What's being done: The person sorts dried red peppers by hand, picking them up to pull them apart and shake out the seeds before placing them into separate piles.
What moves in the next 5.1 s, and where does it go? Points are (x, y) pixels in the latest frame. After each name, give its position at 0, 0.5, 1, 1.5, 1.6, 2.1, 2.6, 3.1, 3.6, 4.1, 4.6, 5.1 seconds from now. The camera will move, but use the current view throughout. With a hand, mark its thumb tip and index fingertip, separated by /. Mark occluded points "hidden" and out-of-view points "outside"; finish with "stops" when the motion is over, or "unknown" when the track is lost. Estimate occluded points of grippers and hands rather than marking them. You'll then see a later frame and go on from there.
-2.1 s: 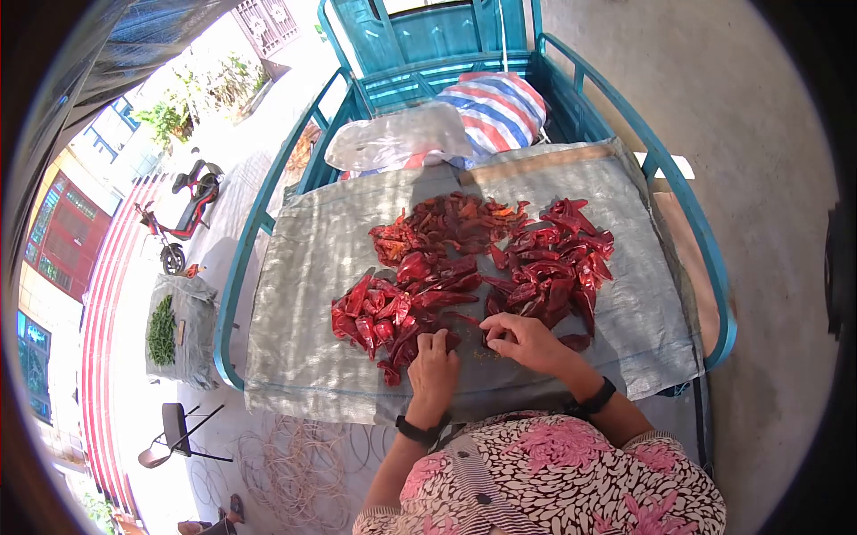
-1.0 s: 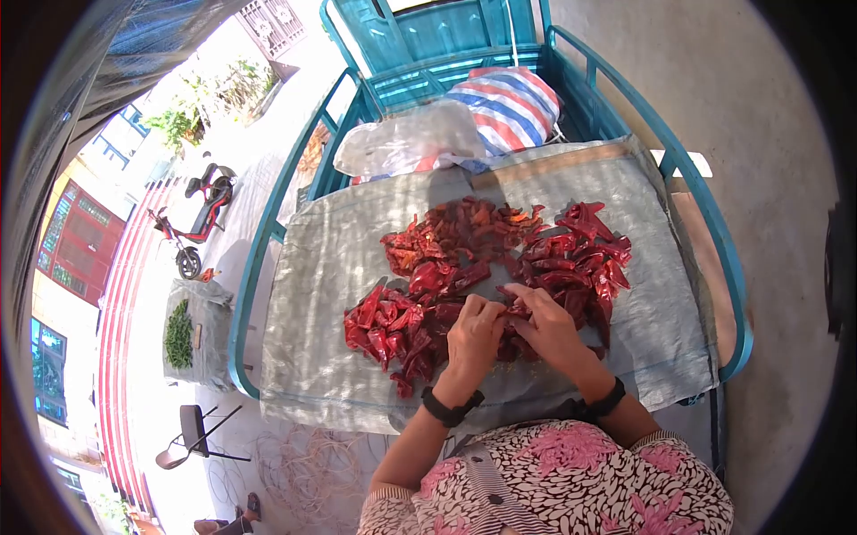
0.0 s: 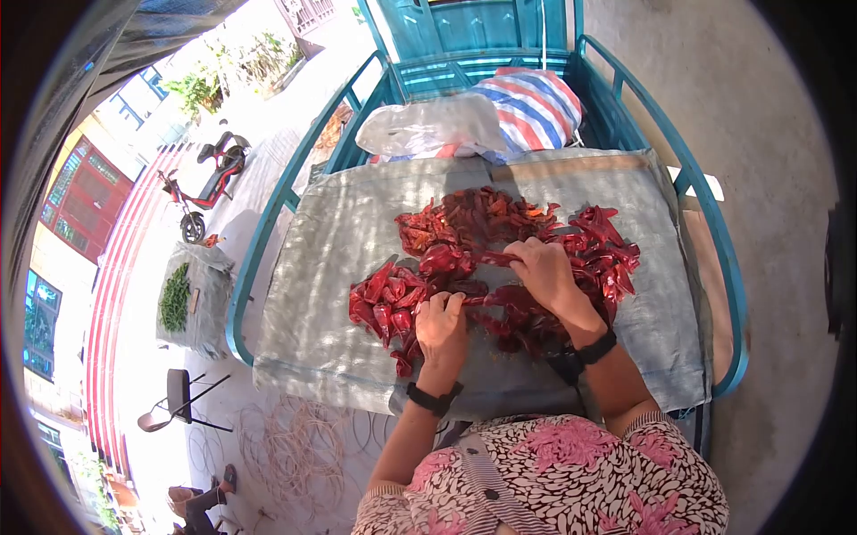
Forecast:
slender dried red pepper: (499, 258) (490, 316) hidden hidden hidden hidden hidden hidden hidden hidden hidden hidden
narrow dried red pepper: hidden hidden (460, 289) (480, 274) (482, 280) hidden hidden hidden hidden hidden hidden hidden
left hand: (460, 307)/(460, 295) (488, 342)/(481, 320) (446, 352)/(436, 336) (416, 356)/(402, 342) (416, 356)/(405, 346) (408, 348)/(402, 337) (419, 328)/(416, 316) (436, 343)/(437, 336) (437, 352)/(431, 337) (452, 342)/(445, 320) (472, 363)/(471, 347) (456, 354)/(456, 355)
right hand: (514, 267)/(509, 255) (488, 306)/(487, 284) (480, 289)/(473, 276) (499, 273)/(493, 262) (502, 275)/(500, 260) (417, 350)/(406, 331) (489, 307)/(494, 282) (452, 330)/(444, 324) (455, 315)/(449, 299) (474, 314)/(468, 305) (455, 305)/(448, 290) (457, 342)/(463, 327)

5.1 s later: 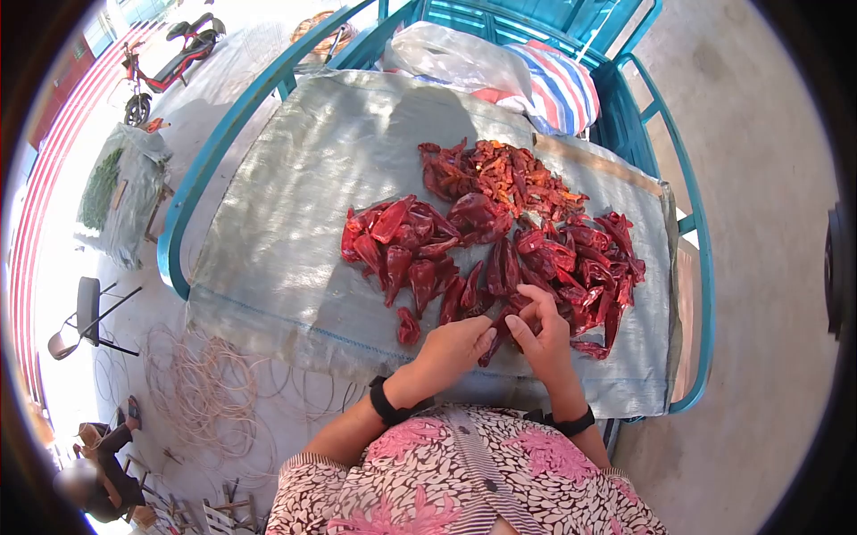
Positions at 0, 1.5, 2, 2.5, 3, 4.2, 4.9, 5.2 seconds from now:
tapered dark red pepper: hidden (483, 307) (465, 312) (476, 307) hidden hidden hidden hidden
left hand: (494, 332)/(485, 332) (448, 318)/(436, 308) (449, 326)/(447, 310) (427, 298)/(425, 260) (432, 294)/(429, 265) (438, 292)/(432, 274) (419, 282)/(396, 254) (426, 289)/(417, 263)
right hand: (506, 321)/(511, 303) (550, 312)/(559, 288) (465, 303)/(469, 287) (484, 313)/(485, 286) (537, 290)/(558, 264) (493, 289)/(490, 273) (501, 279)/(508, 254) (479, 290)/(485, 262)

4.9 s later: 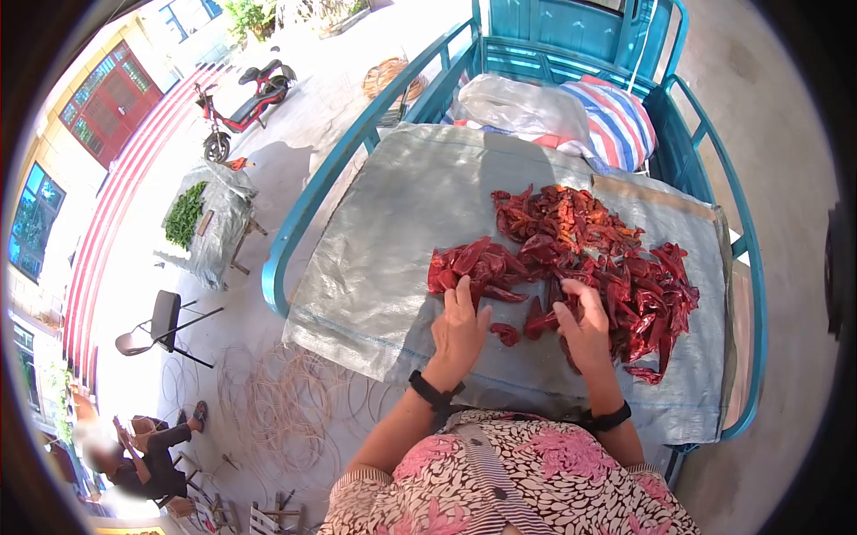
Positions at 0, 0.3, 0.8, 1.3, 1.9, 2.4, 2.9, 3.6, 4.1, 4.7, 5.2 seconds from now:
broad dried red pepper: hidden hidden hidden hidden (432, 277) (443, 263) (464, 293) (484, 305) (485, 303) hidden hidden
glossy dried red pepper: hidden hidden hidden hidden hidden hidden (462, 254) (462, 254) (462, 254) (494, 286) (493, 289)
left hand: (491, 310)/(473, 286) (497, 316)/(490, 294) (466, 299)/(452, 269) (441, 294)/(435, 270) (499, 348)/(504, 327) (440, 279)/(431, 250) (460, 291)/(461, 278) (436, 275)/(438, 272) (469, 279)/(467, 273) (483, 315)/(482, 309) (473, 291)/(470, 265)
right hand: (558, 306)/(564, 285) (540, 315)/(545, 292) (528, 316)/(527, 296) (510, 308)/(509, 285) (525, 312)/(523, 322) (553, 327)/(558, 307) (513, 320)/(516, 302) (489, 316)/(493, 300) (503, 300)/(514, 288) (482, 307)/(491, 286) (510, 311)/(515, 285)

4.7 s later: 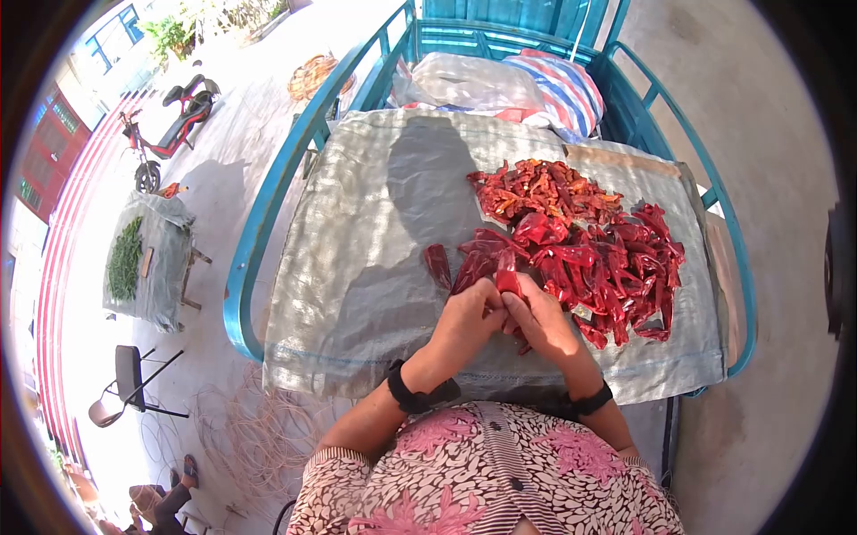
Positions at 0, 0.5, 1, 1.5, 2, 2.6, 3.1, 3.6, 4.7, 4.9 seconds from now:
short dried red pepper: (437, 263) (437, 263) (437, 263) (454, 274) (493, 290) hidden hidden hidden hidden hidden
curved dark red pepper: hidden hidden hidden hidden hidden (485, 238) (488, 254) (480, 265) (469, 280) (466, 281)
shiny dried red pepper: hidden hidden hidden hidden hidden hidden (484, 230) (484, 230) (489, 234) (481, 247)
left hand: (499, 312)/(497, 307) (473, 287)/(464, 258) (477, 295)/(466, 267) (452, 285)/(449, 263) (473, 305)/(481, 293) (463, 292)/(466, 263) (454, 301)/(454, 271) (479, 283)/(461, 246) (462, 286)/(455, 270) (465, 291)/(459, 272)
right hand: (501, 304)/(502, 279) (527, 302)/(528, 272) (519, 297)/(511, 287) (501, 286)/(507, 258) (503, 265)/(506, 241) (495, 275)/(487, 262) (498, 269)/(493, 247) (498, 278)/(489, 244) (514, 253)/(513, 242) (510, 253)/(513, 248)

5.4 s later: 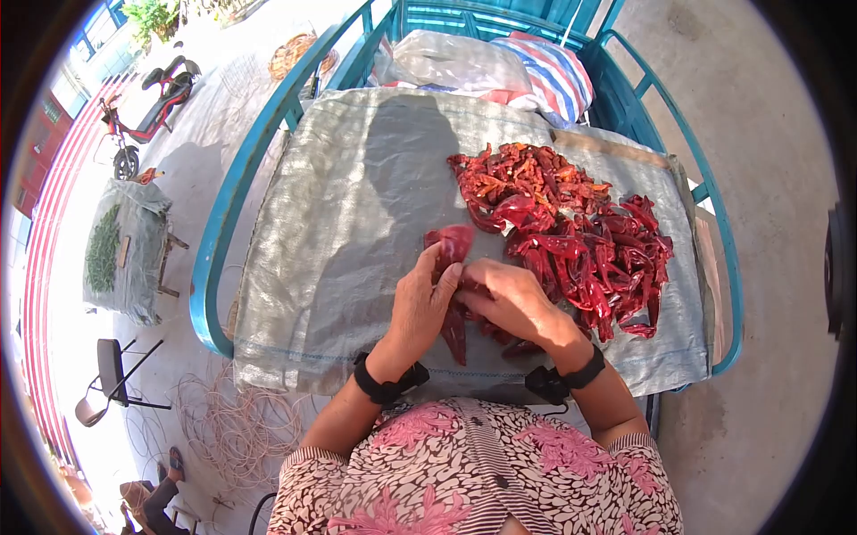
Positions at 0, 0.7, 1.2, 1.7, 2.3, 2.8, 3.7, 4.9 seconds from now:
shiny dried red pepper: (455, 242) (470, 267) (474, 263) hidden hidden hidden hidden hidden
left hand: (458, 271)/(447, 249) (457, 284)/(466, 250) (462, 281)/(457, 256) (489, 283)/(497, 246) (481, 286)/(483, 267) (461, 265)/(458, 239) (505, 291)/(503, 270) (466, 253)/(454, 222)
right hand: (467, 292)/(464, 278) (490, 273)/(487, 260) (526, 251)/(525, 232) (517, 268)/(514, 257) (528, 276)/(520, 245) (526, 274)/(523, 252) (510, 240)/(505, 220) (517, 218)/(513, 206)

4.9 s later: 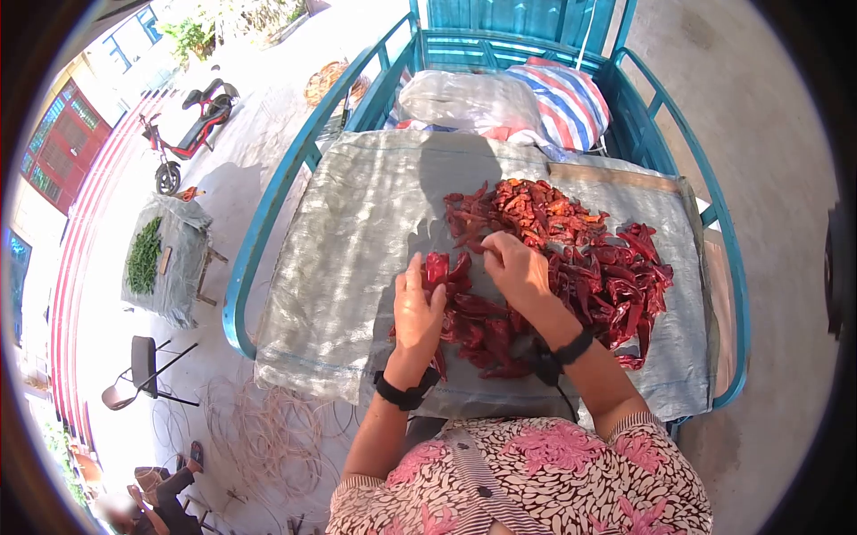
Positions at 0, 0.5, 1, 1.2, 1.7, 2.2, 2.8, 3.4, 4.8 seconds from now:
wrinkled dried red pepper: (437, 270) (484, 308) (484, 304) hidden hidden hidden hidden hidden hidden
flat dried red pepper: hidden hidden (513, 312) (498, 315) (491, 294) hidden hidden hidden hidden
left hand: (440, 286)/(429, 260) (465, 321)/(464, 307) (491, 327)/(483, 304) (501, 332)/(489, 304) (491, 315)/(477, 279) (491, 318)/(475, 286) (480, 316)/(472, 286) (491, 332)/(486, 311) (429, 251)/(435, 245)
right hand: (488, 255)/(485, 244) (522, 317)/(516, 302) (523, 302)/(512, 289) (509, 331)/(499, 317) (528, 259)/(534, 239) (531, 279)/(531, 264) (511, 262)/(504, 249) (507, 336)/(498, 313) (546, 353)/(543, 337)

